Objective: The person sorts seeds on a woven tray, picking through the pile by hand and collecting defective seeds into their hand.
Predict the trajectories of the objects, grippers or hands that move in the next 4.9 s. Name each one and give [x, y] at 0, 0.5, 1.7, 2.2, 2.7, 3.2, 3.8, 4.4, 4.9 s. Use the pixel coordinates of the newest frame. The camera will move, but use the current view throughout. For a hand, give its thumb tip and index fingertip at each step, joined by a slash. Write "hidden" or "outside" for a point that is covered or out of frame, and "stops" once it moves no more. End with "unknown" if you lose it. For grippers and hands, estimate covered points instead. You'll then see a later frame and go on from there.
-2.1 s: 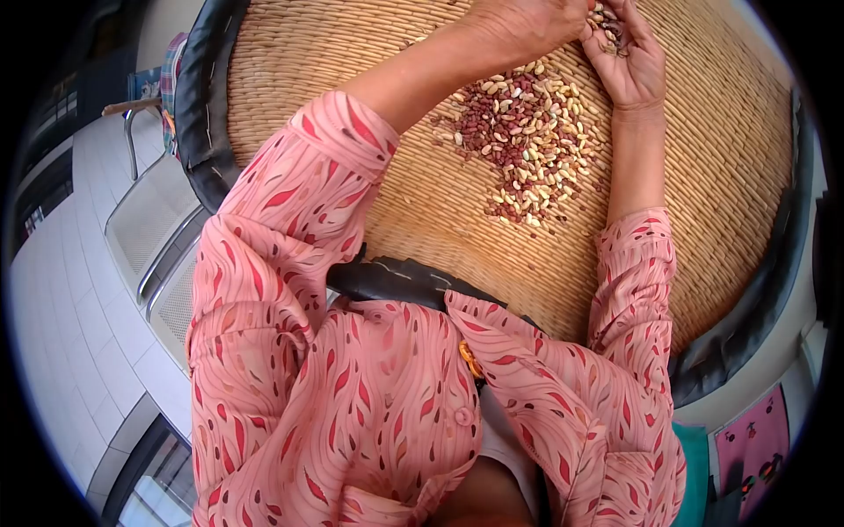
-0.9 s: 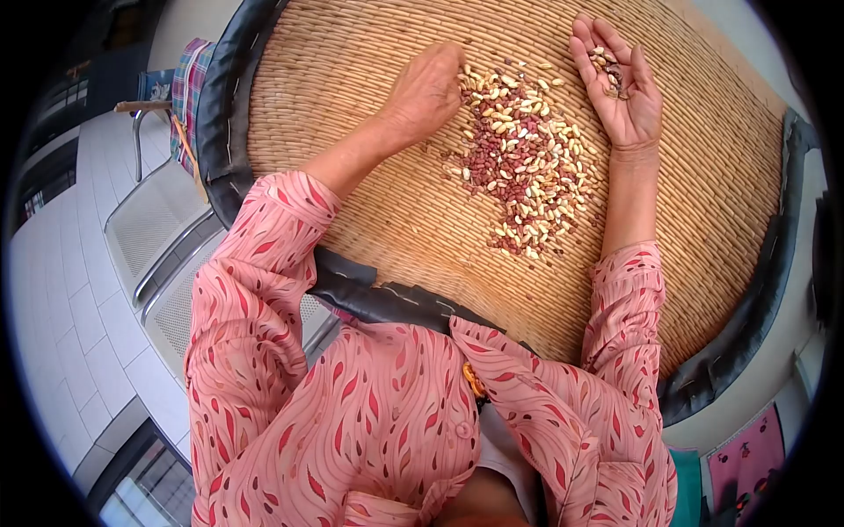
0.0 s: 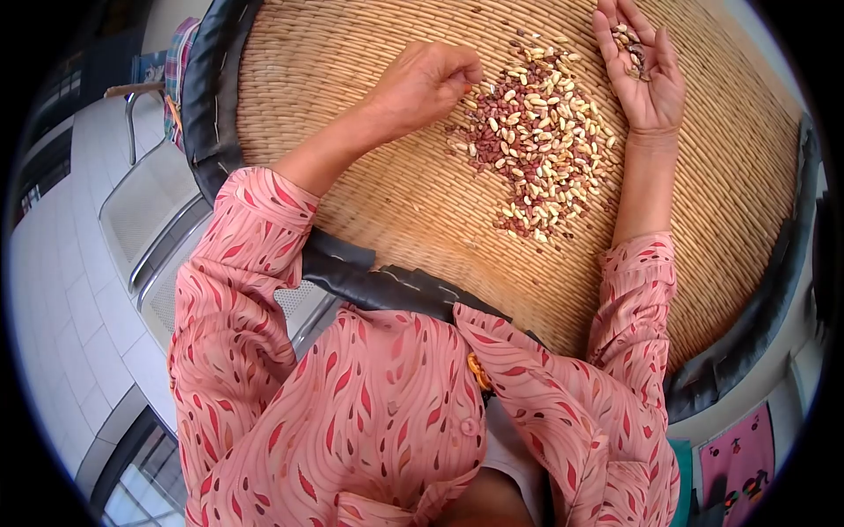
left hand: [464, 81]/[469, 77] [485, 89]/[485, 81] [525, 144]/[525, 139] [533, 113]/[530, 110] [550, 101]/[558, 92] [508, 165]/[515, 155] [617, 7]/[624, 7] [529, 76]/[553, 66] [521, 35]/[525, 24]

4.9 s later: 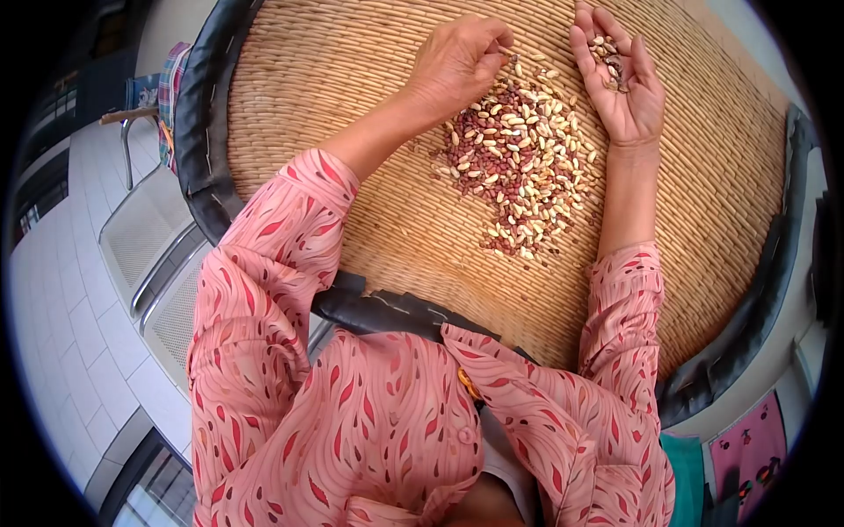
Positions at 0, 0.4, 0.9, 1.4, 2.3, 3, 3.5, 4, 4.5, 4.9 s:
handful of defective seeds: [608, 62] [608, 62] [607, 60] [612, 63] [569, 69] [664, 73] [653, 69] [643, 65] stops
left hand: [498, 55]/[502, 45] [509, 52]/[515, 43] [529, 22]/[531, 16] [502, 83]/[506, 78] [551, 33]/[560, 29] [603, 120]/[604, 118] [618, 85]/[616, 84] [537, 117]/[557, 107] [485, 118]/[506, 108] [526, 158]/[552, 145]
right hand: [641, 38]/[602, 15] [640, 39]/[602, 17] [637, 38]/[600, 16] [642, 40]/[603, 16] [592, 30]/[545, 23] [695, 62]/[672, 34] [681, 54]/[657, 28] [674, 50]/[649, 26] [671, 50]/[643, 22] [669, 49]/[641, 21]

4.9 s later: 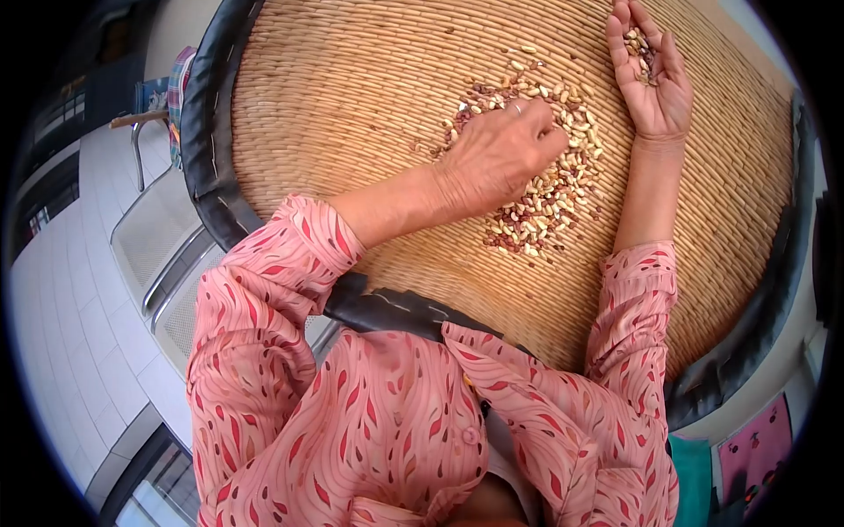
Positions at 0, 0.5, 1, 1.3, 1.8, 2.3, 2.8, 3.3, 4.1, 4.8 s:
handful of defective seeds: [641, 55] [640, 54] [640, 55] [645, 66] [646, 71] [647, 72] [642, 75] [640, 58] [637, 53] [632, 52]
pile of red and cream seeds: [531, 161] [533, 161] [533, 161] [533, 161] [533, 161] [533, 161] [533, 161] [532, 154] [511, 144] [496, 145]
left hand: [527, 152]/[553, 138] [462, 88]/[466, 75] [468, 86]/[468, 81] [500, 127]/[507, 118] [525, 170]/[526, 161] [597, 71]/[596, 61] [572, 201]/[590, 192] [479, 110]/[505, 100] [432, 126]/[451, 114] [386, 89]/[371, 66]

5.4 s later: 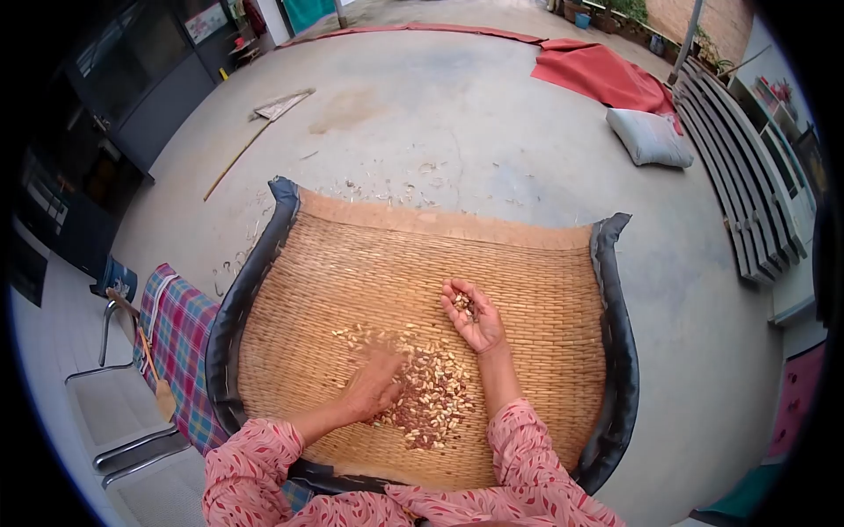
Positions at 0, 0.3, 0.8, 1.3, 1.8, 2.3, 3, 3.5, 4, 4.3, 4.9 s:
left hand: [401, 386]/[406, 358] [375, 414]/[382, 407] [336, 390]/[334, 386] [335, 376]/[333, 374] [338, 374]/[337, 371] [359, 375]/[361, 370] [339, 373]/[344, 370] [345, 381]/[346, 375] [343, 378]/[343, 375] [346, 373]/[349, 369] [435, 295]/[439, 292]
right hand: [474, 288]/[457, 283] [475, 286]/[457, 281] [477, 287]/[452, 282] [480, 288]/[454, 280] [480, 289]/[454, 280] [480, 290]/[453, 281] [479, 291]/[452, 281] [479, 290]/[451, 280] [457, 296]/[452, 289] [458, 296]/[451, 289] [477, 284]/[458, 279]

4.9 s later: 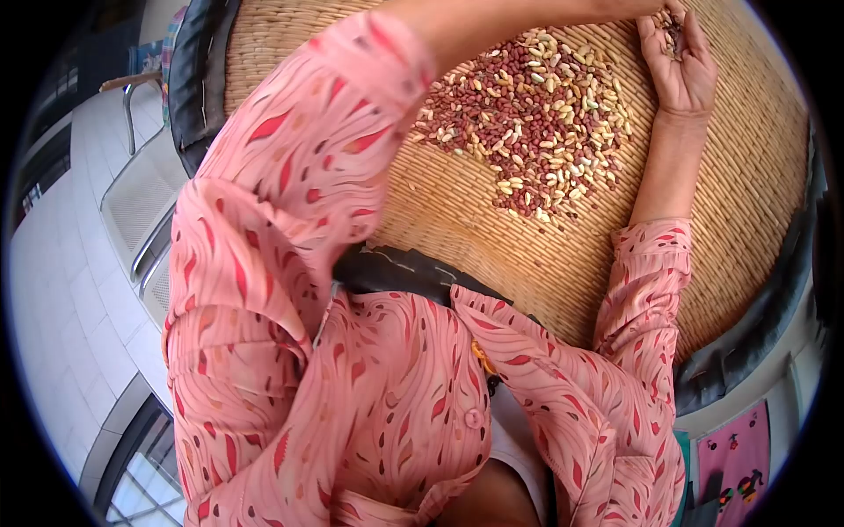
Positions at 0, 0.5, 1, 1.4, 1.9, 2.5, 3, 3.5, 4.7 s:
handful of defective seeds: [673, 36] [667, 30] [665, 29] [661, 28] [658, 25] [668, 29] stops
pile of red and cream seeds: [531, 116] [535, 103] [525, 98] stops
left hand: outside [479, 151]/[488, 154] [436, 40]/[449, 33] [421, 152]/[420, 142] [407, 63]/[411, 64] [411, 21]/[402, 19] [431, 29]/[427, 26] [446, 31]/[439, 21] [615, 27]/[620, 17]
right hand: [692, 16]/outside [693, 17]/outside [691, 17]/outside [676, 4]/outside [677, 2]/outside [696, 19]/outside stops

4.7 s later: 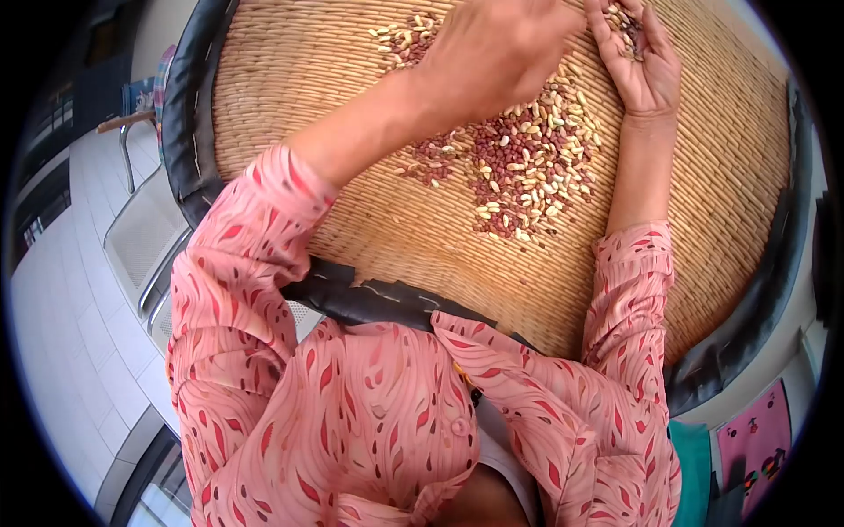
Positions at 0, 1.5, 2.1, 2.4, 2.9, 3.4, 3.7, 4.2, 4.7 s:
pile of red and cream seeds: [510, 133] [484, 118] [480, 125] stops
left hand: [565, 44]/[569, 32] [414, 126]/[448, 103] [385, 130]/[388, 124] [404, 136]/[407, 127] [414, 124]/[421, 110] [426, 121]/[420, 113] [419, 122]/[416, 118] outside [503, 23]/[499, 28]
right hand: [651, 10]/outside [648, 12]/outside [626, 3]/outside [626, 1]/outside [630, 2]/outside [626, 1]/outside [645, 6]/outside stops

